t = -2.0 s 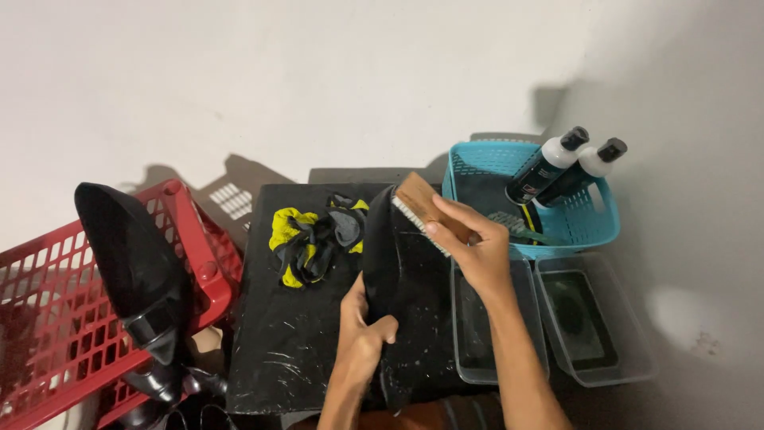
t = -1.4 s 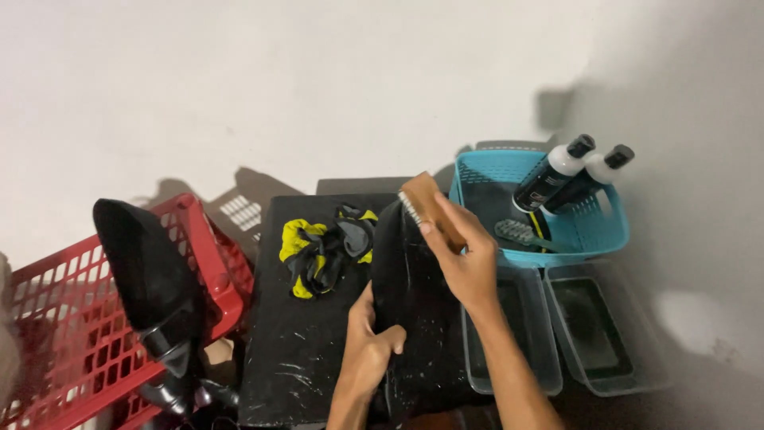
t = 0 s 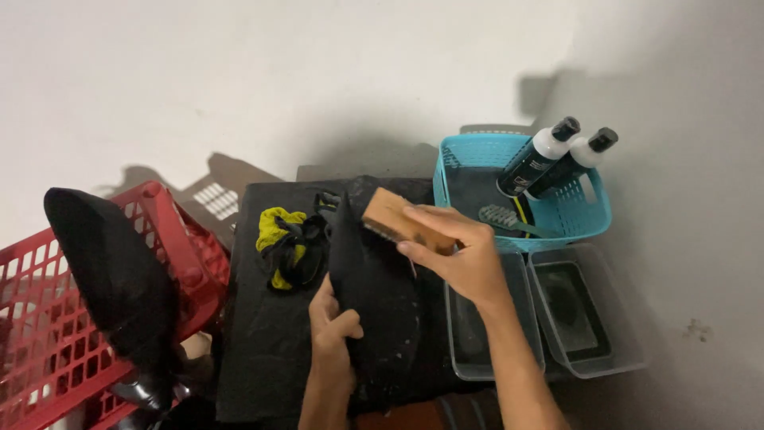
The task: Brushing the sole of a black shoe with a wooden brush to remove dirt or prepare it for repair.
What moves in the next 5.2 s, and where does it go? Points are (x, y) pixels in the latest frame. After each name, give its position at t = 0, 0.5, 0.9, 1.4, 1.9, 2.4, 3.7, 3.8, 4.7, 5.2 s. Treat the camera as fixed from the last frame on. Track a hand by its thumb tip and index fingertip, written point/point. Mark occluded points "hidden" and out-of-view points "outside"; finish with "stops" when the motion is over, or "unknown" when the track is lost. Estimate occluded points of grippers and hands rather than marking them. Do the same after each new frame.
black pointed shoe: (368, 293) (366, 292) (354, 286) (353, 281) (354, 269) (365, 256) (352, 253) stops
wooden scrub brush: (408, 223) (395, 214) (393, 227) (397, 231) (410, 235) (428, 235) (405, 254) (401, 262) (404, 259) (403, 246)
left hand: (365, 324)/(365, 262) (359, 329)/(366, 267) (351, 322)/(347, 266) (355, 316)/(341, 255) (352, 310)/(341, 251) (365, 300)/(353, 249) (349, 302)/(356, 257) (346, 297)/(355, 256) (345, 249)/(375, 248) (341, 252)/(368, 251)
right hand: (403, 248)/(405, 209) (388, 234)/(396, 200) (384, 246)/(386, 214) (390, 247)/(395, 211) (410, 255)/(411, 218) (413, 263)/(429, 211) (398, 284)/(407, 229) (394, 294)/(397, 238) (395, 294)/(403, 237) (394, 271)/(406, 217)

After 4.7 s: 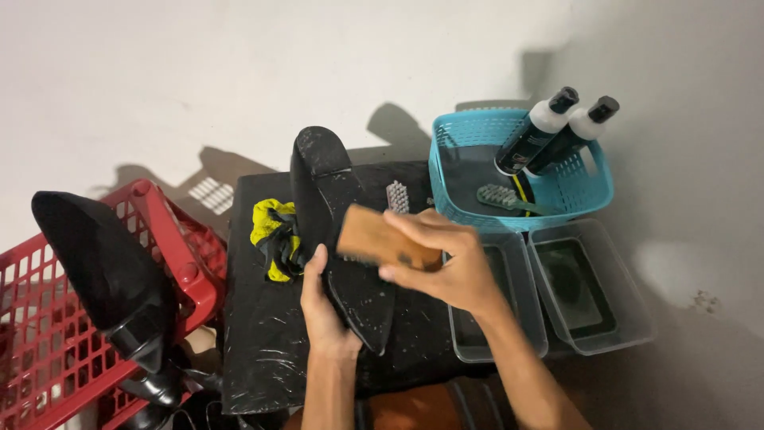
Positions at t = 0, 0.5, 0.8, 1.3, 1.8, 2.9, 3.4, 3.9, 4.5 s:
wooden scrub brush: (389, 240) (387, 228) (386, 237) (387, 235) (386, 246) (394, 245) (396, 246) (406, 221) (372, 277)
left hand: (328, 234)/(361, 231) (325, 237)/(354, 234) (326, 242)/(355, 238) (333, 252)/(357, 238) (324, 250)/(357, 237) (334, 253)/(354, 244) (334, 253)/(355, 242) (342, 256)/(340, 264) (318, 250)/(336, 267)
right hand: (382, 276)/(387, 218) (380, 253)/(388, 197) (378, 268)/(385, 214) (376, 259)/(395, 208) (379, 271)/(387, 218) (381, 269)/(391, 212) (383, 270)/(391, 214) (396, 245)/(412, 193) (360, 305)/(355, 246)

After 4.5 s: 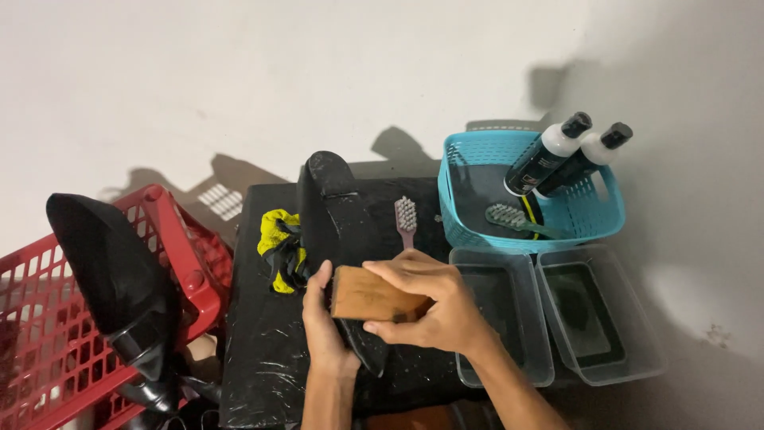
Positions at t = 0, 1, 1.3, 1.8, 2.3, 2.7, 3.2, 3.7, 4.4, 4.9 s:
black pointed shoe: (340, 254) (346, 259) (355, 249) (333, 243) (322, 258) (324, 264) (332, 273) (334, 275) (340, 278) (343, 289)
wooden scrub brush: (381, 295) (389, 319) (410, 255) (391, 319) (360, 351) (395, 273) (400, 281) (398, 278) (377, 230) (384, 243)
left hand: (326, 264)/(344, 282) (335, 262)/(359, 255) (360, 253)/(364, 262) (338, 242)/(335, 250) (311, 279)/(312, 286) (325, 284)/(323, 292) (333, 288)/(333, 295) (335, 292)/(336, 303) (330, 300)/(323, 302) (345, 316)/(319, 340)
right hand: (367, 323)/(365, 263) (385, 350)/(366, 289) (396, 284)/(404, 232) (380, 354)/(371, 293) (356, 379)/(338, 316) (383, 304)/(394, 246) (386, 306)/(393, 252) (382, 302)/(393, 248) (361, 253)/(374, 203) (374, 264)/(383, 214)

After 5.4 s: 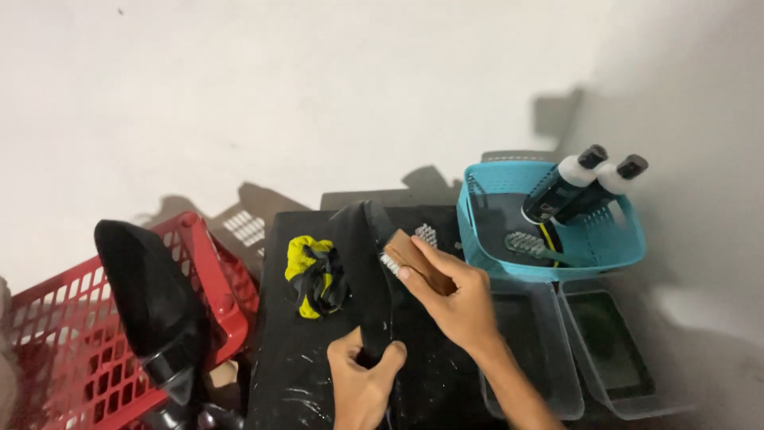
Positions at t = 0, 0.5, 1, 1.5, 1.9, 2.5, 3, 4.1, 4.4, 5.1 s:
black pointed shoe: (376, 305) (386, 317) (385, 321) (373, 313) (372, 312) (379, 310) (388, 308) (380, 308) stops
wooden scrub brush: (417, 263) (414, 273) (413, 281) (411, 282) (412, 280) (418, 279) (426, 258) (414, 276) stops
left hand: (399, 341)/(362, 363) (394, 342)/(372, 361) (383, 336)/(365, 357) (370, 329)/(372, 331) (373, 329)/(364, 341) (382, 329)/(371, 348) (393, 335)/(377, 358) (383, 334)/(367, 284) (381, 335)/(367, 286) (380, 337)/(368, 291)
right hand: (406, 273)/(415, 239) (401, 287)/(407, 245) (400, 297)/(406, 254) (400, 299)/(401, 257) (400, 296)/(401, 254) (406, 295)/(408, 252) (411, 274)/(430, 232) (405, 292)/(410, 251) stops

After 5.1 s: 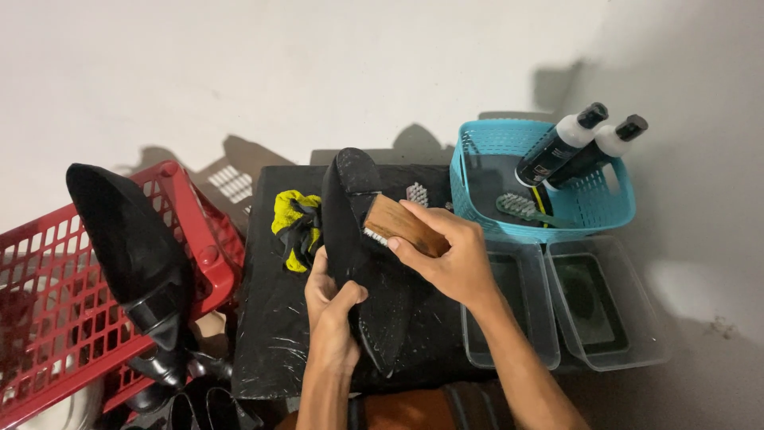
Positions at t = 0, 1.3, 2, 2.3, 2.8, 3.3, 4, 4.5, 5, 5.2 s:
black pointed shoe: (366, 260) (397, 268) (399, 268) (373, 256) (357, 255) (357, 247) (405, 244) (405, 259) (402, 267) (398, 272)
wooden scrub brush: (406, 227) (441, 183) (470, 174) (472, 189) (612, 284) (599, 297) (633, 296) (434, 214) (444, 229) (433, 246)
left hand: (367, 289)/(356, 244) (383, 312)/(384, 268) (386, 311)/(383, 274) (368, 300)/(352, 240) (342, 296)/(329, 240) (343, 291)/(336, 260) (403, 271)/(396, 235) (397, 288)/(392, 242) (396, 292)/(389, 246) (393, 299)/(387, 257)
right hand: (395, 243)/(404, 202) (426, 194)/(455, 159) (455, 180)/(481, 155) (458, 196)/(482, 168) (589, 279)/(633, 265) (582, 305)/(611, 292) (636, 300)/(660, 267) (423, 231)/(432, 190) (428, 244)/(443, 208) (416, 268)/(425, 227)

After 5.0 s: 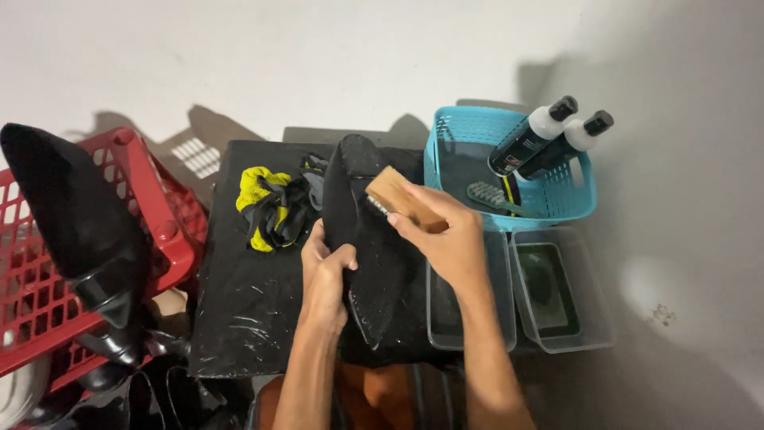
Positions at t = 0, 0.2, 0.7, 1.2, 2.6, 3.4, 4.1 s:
black pointed shoe: (364, 241) (360, 247) (345, 249) (340, 247) (316, 222) (305, 217) (303, 222)
wooden scrub brush: (406, 203) (393, 219) (383, 216) (378, 221) (362, 241) (354, 244) (360, 241)
left hand: (356, 266)/(352, 221) (353, 273)/(350, 231) (338, 288)/(338, 240) (332, 290)/(331, 239) (310, 265)/(300, 221) (293, 269)/(290, 218) (288, 270)/(287, 218)
right hand: (388, 218)/(405, 182) (375, 241)/(386, 200) (367, 243)/(372, 199) (385, 245)/(364, 204) (358, 281)/(356, 220) (351, 276)/(346, 222) (356, 271)/(357, 216)

